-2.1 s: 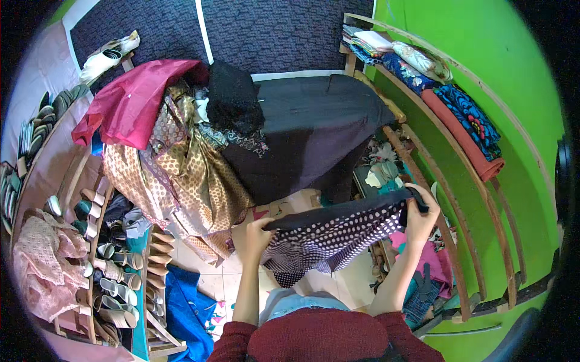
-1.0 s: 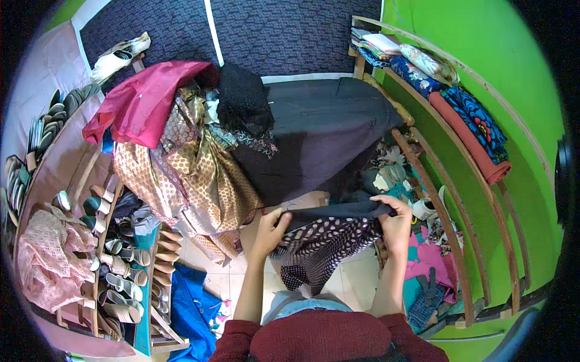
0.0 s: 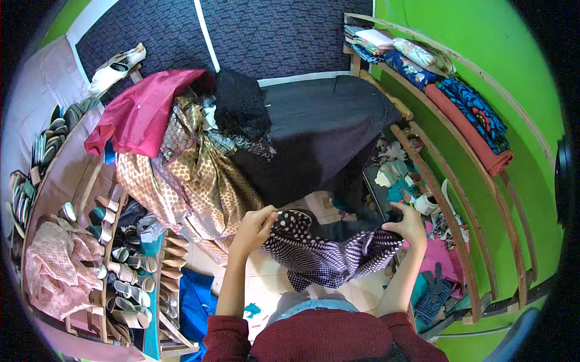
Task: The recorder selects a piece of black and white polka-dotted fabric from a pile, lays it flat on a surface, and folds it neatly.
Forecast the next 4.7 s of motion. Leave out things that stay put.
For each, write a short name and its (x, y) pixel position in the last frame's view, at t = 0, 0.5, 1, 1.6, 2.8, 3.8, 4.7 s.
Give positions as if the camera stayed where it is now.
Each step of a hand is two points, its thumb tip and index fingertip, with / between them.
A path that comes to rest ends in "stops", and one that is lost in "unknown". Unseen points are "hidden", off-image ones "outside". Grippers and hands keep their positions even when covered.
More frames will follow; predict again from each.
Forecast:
black and white polka-dot fabric: (330, 253) (320, 258) (322, 256) (328, 258) (322, 254) (330, 260) (322, 244)
left hand: (273, 215)/(272, 216) (308, 238)/(314, 222) (279, 240)/(288, 229) (305, 241)/(300, 236) (323, 223)/(325, 218) (325, 229)/(327, 222) (320, 205)/(319, 201)
right hand: (390, 223)/(396, 204) (326, 237)/(323, 223) (350, 232)/(349, 226) (353, 236)/(350, 230) (335, 215)/(336, 211) (341, 231)/(343, 225) (335, 221)/(338, 215)

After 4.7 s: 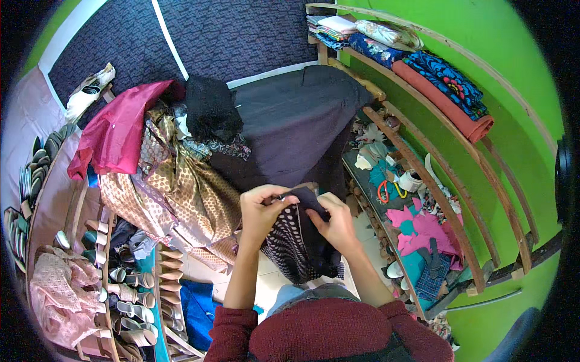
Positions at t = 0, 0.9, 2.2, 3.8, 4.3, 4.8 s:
black and white polka-dot fabric: (301, 235) (250, 202) (244, 162) (272, 190) (256, 204) (308, 272)
left hand: (291, 197)/(289, 193) (165, 131)/(162, 143) (127, 115)/(125, 131) (171, 163)/(171, 171) (146, 201)/(152, 199) (243, 278)/(244, 275)
right hand: (311, 211)/(313, 204) (327, 199)/(324, 198) (357, 71)/(355, 74) (372, 114)/(369, 116) (347, 132)/(328, 140) (361, 258)/(360, 257)

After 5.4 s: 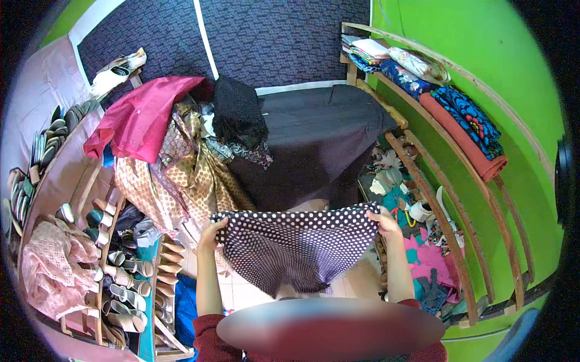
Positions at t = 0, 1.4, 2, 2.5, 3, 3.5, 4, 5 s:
black and white polka-dot fabric: (297, 246) (315, 243) (309, 250) (309, 252) (293, 252) (307, 258) (293, 258) (298, 262)
left hand: (228, 218)/(229, 217) (310, 261)/(314, 246) (310, 260)/(311, 247) (301, 277)/(303, 265) (311, 269)/(313, 258) (298, 281)/(301, 272) (289, 283)/(291, 276) (269, 253)/(271, 249)
right hand: (367, 214)/(366, 207) (336, 217)/(323, 191) (345, 211)/(341, 190) (346, 211)/(343, 192) (332, 234)/(330, 210) (346, 230)/(345, 209) (359, 224)/(358, 207) (364, 228)/(360, 228)

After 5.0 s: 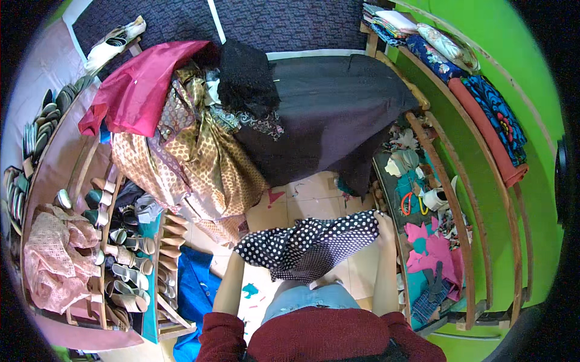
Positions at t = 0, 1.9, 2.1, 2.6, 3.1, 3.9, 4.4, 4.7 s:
black and white polka-dot fabric: (308, 244) (314, 221) (311, 224) (309, 212) (311, 193) (315, 165) (356, 89) (360, 96)
left hand: (279, 236)/(281, 231) (286, 212)/(295, 204) (302, 219)/(300, 206) (240, 171)/(235, 166) (257, 164)/(246, 151) (253, 121)/(244, 125) (290, 63)/(278, 62) (283, 70)/(270, 67)
right hand: (379, 213)/(375, 213) (332, 195)/(336, 198) (325, 194)/(333, 195) (387, 175)/(388, 164) (386, 158)/(409, 125) (387, 131)/(389, 125) (409, 68)/(416, 53) (405, 64)/(403, 50)

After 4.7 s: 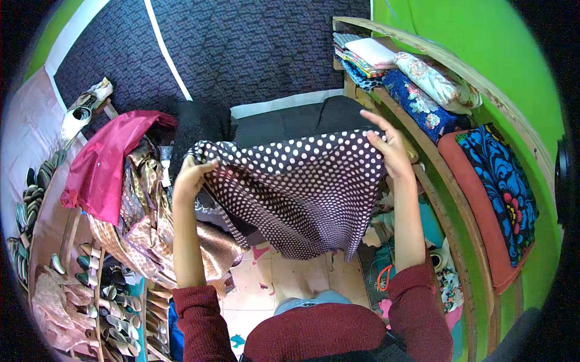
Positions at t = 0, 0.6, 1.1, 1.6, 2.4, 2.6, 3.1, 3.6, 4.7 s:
black and white polka-dot fabric: (299, 190) (292, 179) (287, 144) (276, 128) (280, 160) (280, 162) (280, 156) (285, 162) (284, 152)
left hand: (210, 163)/(200, 157) (214, 138)/(203, 129) (218, 83)/(216, 76) (232, 73)/(228, 72) (224, 121)/(221, 118) (234, 122)/(226, 119) (231, 115)/(223, 120) (227, 126)/(223, 123) (230, 167)/(219, 152)
right hand: (362, 135)/(363, 107) (363, 134)/(364, 124) (350, 77)/(353, 65) (319, 72)/(313, 53) (319, 102)/(323, 102) (322, 107)/(327, 107) (330, 102)/(335, 105) (330, 112)/(335, 114) (331, 138)/(332, 141)

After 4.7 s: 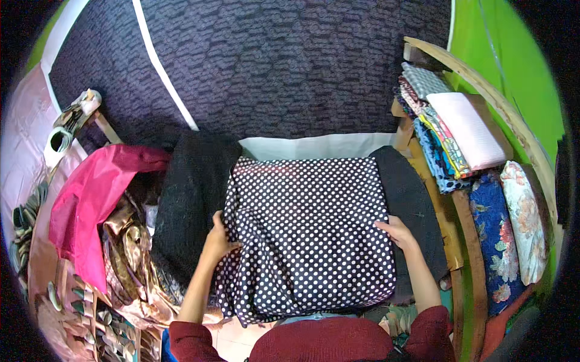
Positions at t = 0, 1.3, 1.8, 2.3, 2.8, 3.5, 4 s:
black lace fabric: (192, 206) (192, 221) (190, 219) (192, 213) (192, 213) (188, 216) (184, 212)
left hand: (236, 244)/(223, 218) (203, 281)/(198, 276) (234, 272)/(232, 271) (203, 277)/(203, 276) (215, 276)/(205, 271) (232, 214)/(222, 215) (223, 212)/(209, 210)
right hand: (373, 222)/(371, 220) (382, 222)/(384, 216) (380, 222)/(383, 217) (379, 225)/(380, 221) (378, 238)/(383, 238) (373, 247)/(377, 240) (371, 246)/(383, 237)

